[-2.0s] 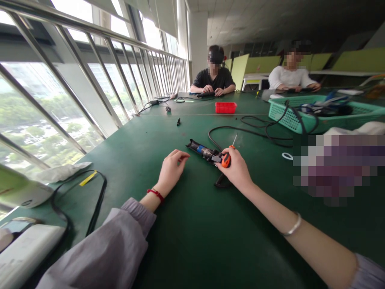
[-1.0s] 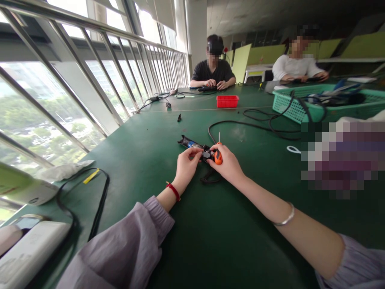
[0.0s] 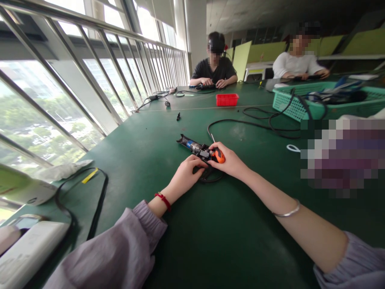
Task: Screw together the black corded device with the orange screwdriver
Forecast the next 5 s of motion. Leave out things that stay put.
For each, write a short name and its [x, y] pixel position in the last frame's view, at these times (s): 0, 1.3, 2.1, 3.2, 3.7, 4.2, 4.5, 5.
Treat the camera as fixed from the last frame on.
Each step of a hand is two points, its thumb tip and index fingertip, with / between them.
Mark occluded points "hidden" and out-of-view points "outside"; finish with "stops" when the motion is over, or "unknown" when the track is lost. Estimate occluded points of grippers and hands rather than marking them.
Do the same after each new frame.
orange screwdriver: [218, 152] [218, 152] [218, 151] [240, 136] [238, 139] [239, 139] [238, 140] [230, 133]
left hand: [202, 170]/[208, 169] [204, 156]/[209, 156] [209, 157]/[209, 159] [212, 161]/[204, 153] [212, 161]/[204, 153] [212, 161]/[204, 153] [212, 161]/[204, 153] [210, 161]/[208, 153]
right hand: [211, 162]/[210, 152] [212, 163]/[210, 152] [213, 161]/[210, 152] [239, 126]/[242, 140] [236, 130]/[238, 143] [239, 129]/[241, 142] [236, 130]/[238, 143] [228, 138]/[230, 126]

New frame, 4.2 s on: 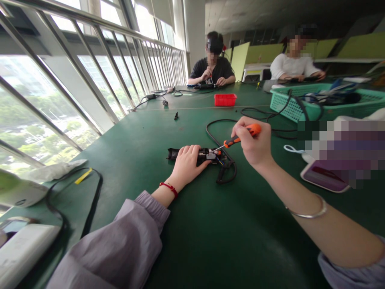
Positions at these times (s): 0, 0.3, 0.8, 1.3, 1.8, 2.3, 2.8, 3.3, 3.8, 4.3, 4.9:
orange screwdriver: [237, 139] [236, 140] [228, 133] [229, 138] [230, 142] [228, 140] [229, 139] [229, 143] [229, 143] [230, 142] [227, 138]
right hand: [236, 129]/[239, 142] [234, 130]/[236, 143] [226, 137]/[227, 126] [231, 141]/[230, 124] [232, 148]/[233, 130] [228, 143]/[226, 124] [225, 142]/[224, 126] [223, 134]/[228, 137] [224, 142]/[226, 132] [223, 139]/[227, 125] [224, 139]/[224, 123]

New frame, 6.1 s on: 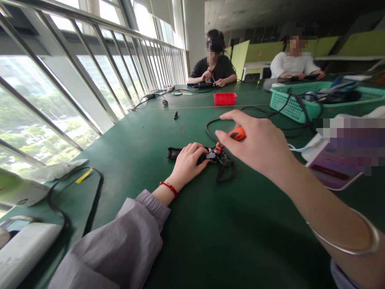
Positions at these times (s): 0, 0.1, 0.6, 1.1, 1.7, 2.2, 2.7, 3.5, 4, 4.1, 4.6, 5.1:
orange screwdriver: [229, 140] [230, 143] [227, 135] [229, 142] [228, 139] [228, 140] [229, 139] [230, 139] [228, 136] [230, 139] [230, 138] [225, 132]
left hand: [207, 160]/[207, 155] [208, 160]/[207, 155] [207, 161]/[207, 156] [207, 160]/[207, 155] [207, 160]/[207, 155] [207, 160]/[207, 155] [206, 161]/[205, 150] stops
right hand: [222, 133]/[223, 122] [224, 128]/[225, 130] [223, 136]/[223, 114] [221, 127]/[228, 132] [219, 134]/[224, 123] [220, 136]/[221, 129] [219, 138]/[222, 118] [220, 131]/[227, 121] [219, 137]/[223, 114] [217, 137]/[226, 107] [219, 132]/[225, 125] [219, 136]/[226, 107]

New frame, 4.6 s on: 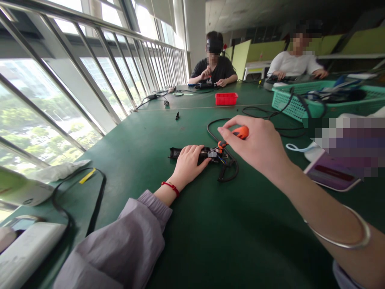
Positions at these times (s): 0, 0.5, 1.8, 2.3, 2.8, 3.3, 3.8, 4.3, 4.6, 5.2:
orange screwdriver: [232, 139] [226, 133] [244, 170] [247, 180] [247, 176] [248, 179] [247, 177] [258, 175] [256, 173] [256, 172]
right hand: [221, 133]/[226, 126] [220, 137]/[227, 107] [238, 169]/[248, 151] [239, 183]/[244, 168] [244, 182]/[253, 167] [246, 181]/[258, 162] [246, 179]/[247, 174] [258, 179]/[255, 179] [256, 178]/[253, 177] [258, 172]/[262, 157]

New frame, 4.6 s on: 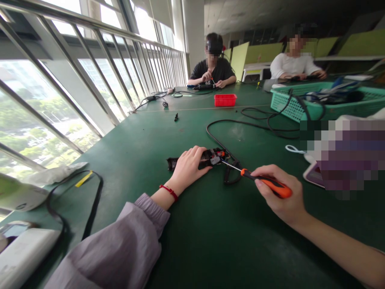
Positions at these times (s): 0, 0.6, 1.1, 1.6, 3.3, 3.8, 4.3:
orange screwdriver: [256, 177] [256, 176] [256, 175] [257, 174] [249, 150] [248, 153] [250, 155]
right hand: [256, 182]/[253, 182] [258, 176]/[262, 160] [259, 173]/[260, 165] [257, 174]/[261, 165] [247, 143]/[248, 150] [248, 146]/[248, 150] [248, 147]/[249, 143]

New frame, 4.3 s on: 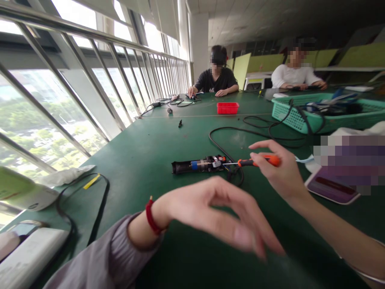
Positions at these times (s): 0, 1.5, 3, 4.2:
black corded device: [199, 165] [199, 162] [139, 154] [207, 163]
orange screwdriver: [252, 162] [236, 194] [238, 193] [245, 174]
left hand: [244, 197]/[238, 199] [203, 169]/[204, 156] [145, 156]/[143, 148] [162, 155]/[166, 149]
right hand: [250, 154]/[251, 151] [235, 206]/[227, 195] [235, 204]/[227, 197] [241, 184]/[236, 174]

